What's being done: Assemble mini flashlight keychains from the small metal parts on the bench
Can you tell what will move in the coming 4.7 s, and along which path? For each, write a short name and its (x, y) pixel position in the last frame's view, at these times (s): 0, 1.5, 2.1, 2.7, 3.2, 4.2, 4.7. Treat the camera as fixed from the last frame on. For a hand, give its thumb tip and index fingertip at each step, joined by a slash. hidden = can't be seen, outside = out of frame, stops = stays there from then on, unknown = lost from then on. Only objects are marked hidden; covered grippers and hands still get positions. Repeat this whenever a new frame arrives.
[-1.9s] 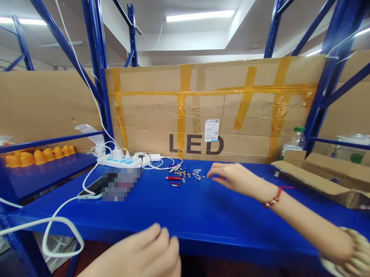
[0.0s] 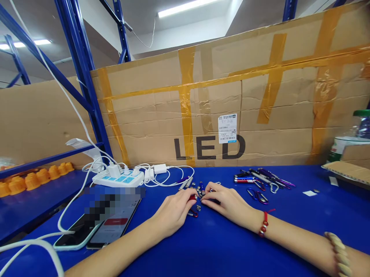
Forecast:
red mini flashlight body: (192, 198) (193, 203) (184, 189) (185, 191) (186, 191) (192, 194) (195, 202)
small round metal flashlight cap: hidden hidden hidden hidden hidden (199, 194) (201, 203)
left hand: (194, 200)/(199, 196) (198, 204)/(200, 202) (187, 191)/(191, 184) (188, 192)/(190, 193) (188, 193)/(190, 190) (193, 197)/(197, 194) (196, 204)/(202, 202)
right hand: (204, 201)/(202, 203) (200, 199)/(200, 201) (198, 207)/(194, 201) (203, 207)/(199, 208) (198, 207)/(193, 205) (202, 195)/(199, 191) (202, 204)/(199, 204)

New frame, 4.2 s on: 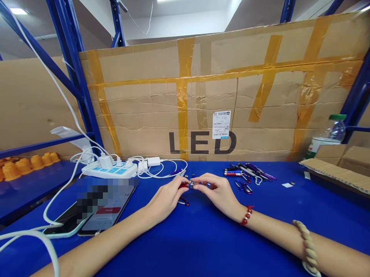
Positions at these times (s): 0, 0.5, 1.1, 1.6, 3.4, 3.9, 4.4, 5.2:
red mini flashlight body: (184, 185) (188, 192) (190, 200) (189, 194) (187, 190) (188, 190) (188, 188) (184, 187)
small round metal flashlight cap: (191, 185) (193, 192) (194, 200) (193, 193) (191, 189) (191, 188) stops
left hand: (186, 187)/(189, 185) (189, 193)/(194, 192) (190, 198)/(190, 205) (190, 195)/(191, 197) (188, 193)/(193, 186) (186, 193)/(191, 187) (187, 191)/(192, 184) (187, 187)/(193, 190)
right hand: (195, 185)/(191, 182) (194, 193)/(192, 194) (193, 201)/(196, 203) (192, 192)/(198, 196) (191, 189)/(195, 193) unknown

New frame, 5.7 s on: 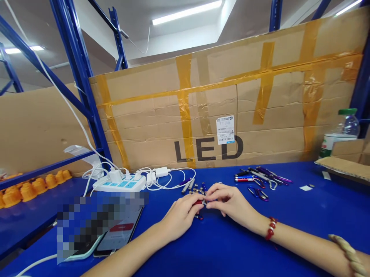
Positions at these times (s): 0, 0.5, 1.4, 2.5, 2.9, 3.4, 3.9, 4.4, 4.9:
left hand: (203, 203)/(211, 200) (204, 206)/(210, 204) (203, 210)/(211, 210) (203, 205)/(212, 200) (202, 205)/(209, 204) (202, 207)/(209, 208) stops
right hand: (206, 205)/(203, 203) (206, 204)/(202, 200) (207, 213)/(212, 215) (203, 203)/(213, 210) (202, 203)/(212, 212) (201, 203)/(207, 218) stops

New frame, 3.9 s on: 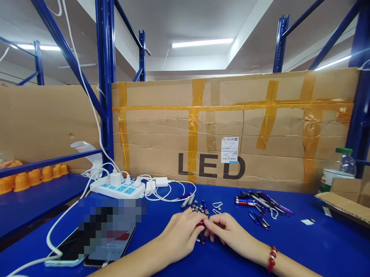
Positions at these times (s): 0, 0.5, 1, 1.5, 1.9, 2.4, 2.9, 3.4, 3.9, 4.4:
red mini flashlight body: (201, 223) (201, 223) (201, 223) (201, 222) (201, 223) (200, 222) (200, 221) (200, 221) (195, 215) (199, 217)
small round metal flashlight cap: hidden hidden hidden hidden hidden hidden (206, 221) (205, 220) (204, 212) (205, 217)
left hand: (202, 224)/(207, 231) (203, 224)/(208, 231) (202, 224)/(208, 230) (203, 224)/(209, 228) (202, 225)/(209, 226) (202, 224)/(209, 225) (201, 222)/(207, 220) (202, 223)/(208, 220) (200, 216)/(204, 213) (201, 218)/(208, 218)
right hand: (203, 221)/(206, 238) (204, 220)/(207, 238) (203, 221)/(205, 237) (203, 221)/(206, 238) (203, 223)/(205, 239) (203, 222)/(205, 239) (202, 222)/(207, 239) (202, 222)/(207, 240) (205, 218)/(206, 220) (207, 220)/(203, 216)

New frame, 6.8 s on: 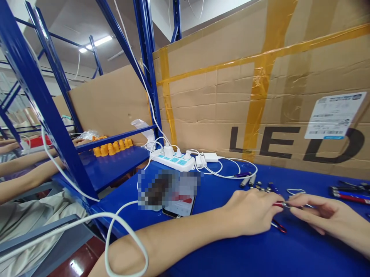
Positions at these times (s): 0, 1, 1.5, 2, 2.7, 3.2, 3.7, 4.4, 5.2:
red mini flashlight body: (279, 205) (281, 205) (287, 208) (283, 203) (271, 196) (271, 196) (274, 200) (278, 206) (268, 192)
small round metal flashlight cap: hidden (287, 208) (291, 209) (333, 259) (333, 259) (333, 259) (333, 259) (333, 259) hidden
left hand: (282, 209)/(287, 203) (285, 207)/(287, 208) (291, 211)/(289, 214) (286, 205)/(289, 205) (279, 198)/(278, 191) (279, 197)/(277, 192) (286, 205)/(286, 205) (292, 213)/(296, 204) (278, 196)/(276, 188)

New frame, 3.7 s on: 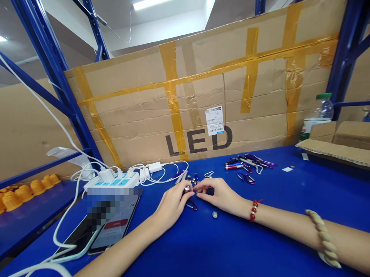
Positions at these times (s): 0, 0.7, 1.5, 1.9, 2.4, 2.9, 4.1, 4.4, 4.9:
left hand: (192, 191)/(193, 191) (195, 195)/(198, 187) (187, 186)/(187, 180) (188, 188)/(189, 179) (189, 188)/(191, 181) (189, 189)/(191, 182) (190, 189)/(193, 184) (190, 189)/(193, 185) (190, 190)/(193, 187)
right hand: (199, 193)/(194, 191) (198, 194)/(187, 189) (197, 206)/(208, 211) (198, 193)/(202, 199) (196, 193)/(207, 203) (196, 198)/(205, 205) stops

